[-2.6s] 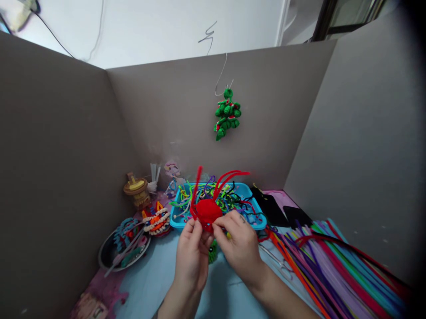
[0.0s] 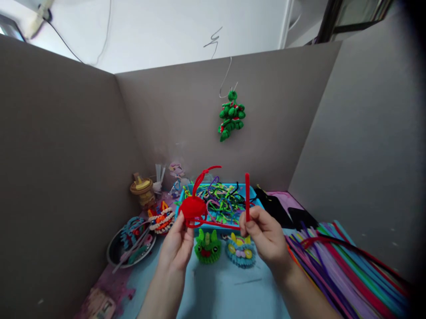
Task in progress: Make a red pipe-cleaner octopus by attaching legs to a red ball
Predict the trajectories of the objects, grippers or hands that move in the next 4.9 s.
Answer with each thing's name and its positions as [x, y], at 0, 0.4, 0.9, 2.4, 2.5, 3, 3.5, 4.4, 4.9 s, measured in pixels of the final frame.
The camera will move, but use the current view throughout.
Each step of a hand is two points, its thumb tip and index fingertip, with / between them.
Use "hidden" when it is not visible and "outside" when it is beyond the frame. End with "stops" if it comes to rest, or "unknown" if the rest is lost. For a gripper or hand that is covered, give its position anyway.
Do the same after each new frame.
red pipe-cleaner ball with long stems: [194, 210] [196, 207] [211, 212] [208, 213] [212, 214] [201, 209] [194, 207] [194, 208] [204, 212]
left hand: [184, 216]/[182, 204] [192, 215]/[190, 209] [208, 220]/[206, 214] [203, 221]/[203, 214] [204, 222]/[203, 215] [191, 217]/[191, 212] unknown
right hand: [247, 217]/[247, 228] [229, 209]/[226, 200] [219, 216]/[215, 218] [233, 212]/[223, 204] [235, 211]/[226, 209] [245, 201]/[242, 200] [247, 198]/[234, 197] [240, 204]/[234, 204] [228, 209]/[231, 208]

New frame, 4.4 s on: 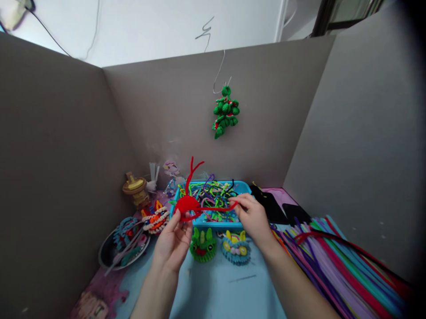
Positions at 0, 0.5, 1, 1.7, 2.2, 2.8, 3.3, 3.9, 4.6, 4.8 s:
red pipe-cleaner ball with long stems: [188, 207] [197, 212] [201, 212] [195, 211] [203, 215] [201, 213] [198, 213] [200, 211] stops
left hand: [180, 215]/[179, 211] [190, 216]/[193, 210] [192, 220]/[193, 211] [199, 217]/[194, 211] [201, 218]/[198, 211] [201, 219]/[198, 211] [200, 218]/[196, 211] [206, 222]/[199, 210] [205, 222]/[201, 213] [204, 220]/[203, 212]
right hand: [234, 202]/[228, 202] [221, 208]/[225, 207] [211, 225]/[214, 221] [197, 262]/[189, 268] [222, 216]/[217, 212] [218, 217]/[214, 220] [200, 266]/[190, 272] [214, 221]/[213, 224] [210, 217]/[213, 213] [209, 217]/[209, 214]

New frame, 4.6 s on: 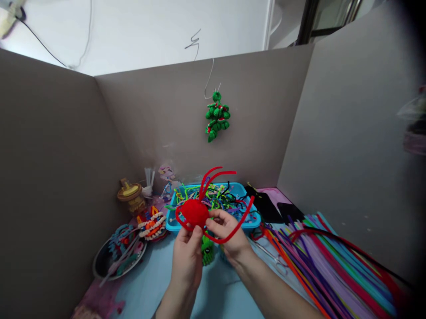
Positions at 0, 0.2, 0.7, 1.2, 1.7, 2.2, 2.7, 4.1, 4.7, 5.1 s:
red pipe-cleaner ball with long stems: [194, 214] [195, 212] [198, 213] [204, 226] [195, 223] [195, 224] [202, 228] [198, 226] [198, 219] [205, 229]
left hand: [200, 225]/[196, 216] [198, 224]/[198, 216] [196, 221]/[197, 214] [196, 222]/[192, 211] [183, 216]/[184, 222] [183, 218]/[186, 217] [191, 221]/[194, 216] [188, 219]/[189, 216] [188, 220]/[189, 217] [193, 232]/[196, 226]
right hand: [205, 220]/[208, 216] [204, 220]/[204, 217] [206, 220]/[207, 224] [208, 229]/[216, 232] [209, 227]/[208, 223] [206, 226]/[205, 227] [210, 218]/[209, 227] [202, 227]/[203, 228] [204, 226]/[207, 230] [211, 219]/[212, 222]

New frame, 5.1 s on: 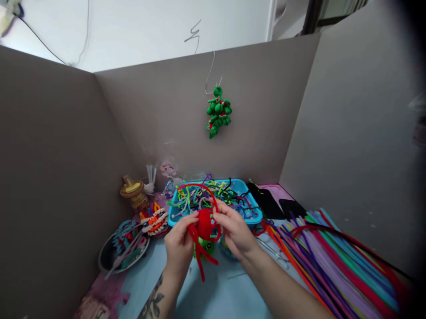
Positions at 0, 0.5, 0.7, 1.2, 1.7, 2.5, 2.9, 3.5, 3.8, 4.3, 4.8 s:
red pipe-cleaner ball with long stems: [206, 224] [207, 228] [207, 228] [214, 210] [199, 214] [196, 218] [195, 219] [194, 216] [192, 212] [199, 214] [203, 213]
left hand: [194, 227]/[198, 221] [197, 229]/[200, 226] [197, 230]/[200, 226] [203, 217]/[201, 215] [195, 219]/[194, 214] [197, 218]/[196, 217] [195, 220]/[196, 217] [190, 217]/[190, 212] [186, 216]/[187, 209] [193, 218]/[194, 210] [195, 218]/[198, 212]
right hand: [212, 214]/[213, 218] [212, 214]/[217, 217] [211, 214]/[218, 215] [223, 203]/[229, 202] [211, 213]/[214, 214] [208, 221]/[200, 220] [208, 221]/[200, 219] [212, 218]/[206, 216] [208, 212]/[209, 209] [211, 211]/[214, 212] [213, 208]/[217, 209]

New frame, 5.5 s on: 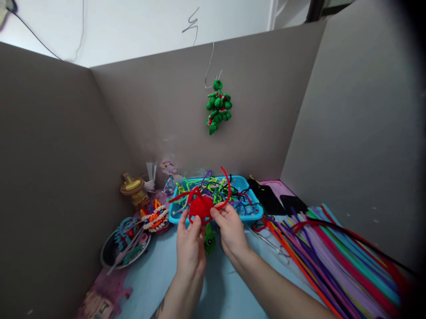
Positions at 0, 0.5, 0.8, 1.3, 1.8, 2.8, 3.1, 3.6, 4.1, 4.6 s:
red pipe-cleaner ball with long stems: [202, 208] [186, 207] [186, 209] [186, 210] [194, 210] [196, 209] [198, 209] stops
left hand: [200, 216]/[188, 210] [182, 213]/[173, 210] [180, 212]/[174, 209] [180, 213]/[174, 208] [187, 215]/[183, 210] [187, 215]/[184, 208] [186, 215]/[188, 204] [189, 216]/[185, 203] [188, 216]/[184, 202] [195, 215]/[185, 209]
right hand: [211, 209]/[216, 208] [219, 204]/[222, 202] [221, 206]/[212, 198] [221, 203]/[217, 203] [213, 206]/[217, 205] [213, 210]/[212, 210] [208, 215]/[210, 215] [213, 212]/[211, 210] [213, 214]/[211, 218] [202, 229]/[195, 229]

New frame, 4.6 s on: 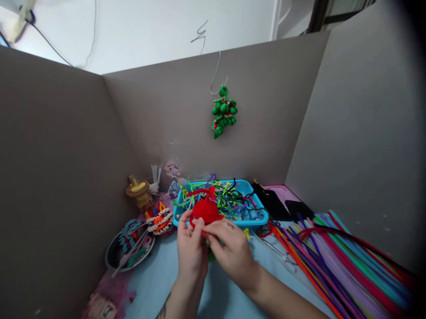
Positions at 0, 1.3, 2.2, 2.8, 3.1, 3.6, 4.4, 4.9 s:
right hand: [208, 232]/[201, 232] [211, 219]/[214, 216] [211, 217]/[212, 222] [213, 215]/[214, 216] [217, 212]/[217, 217] [213, 214]/[214, 220] [214, 214]/[214, 210] [219, 209]/[221, 214]

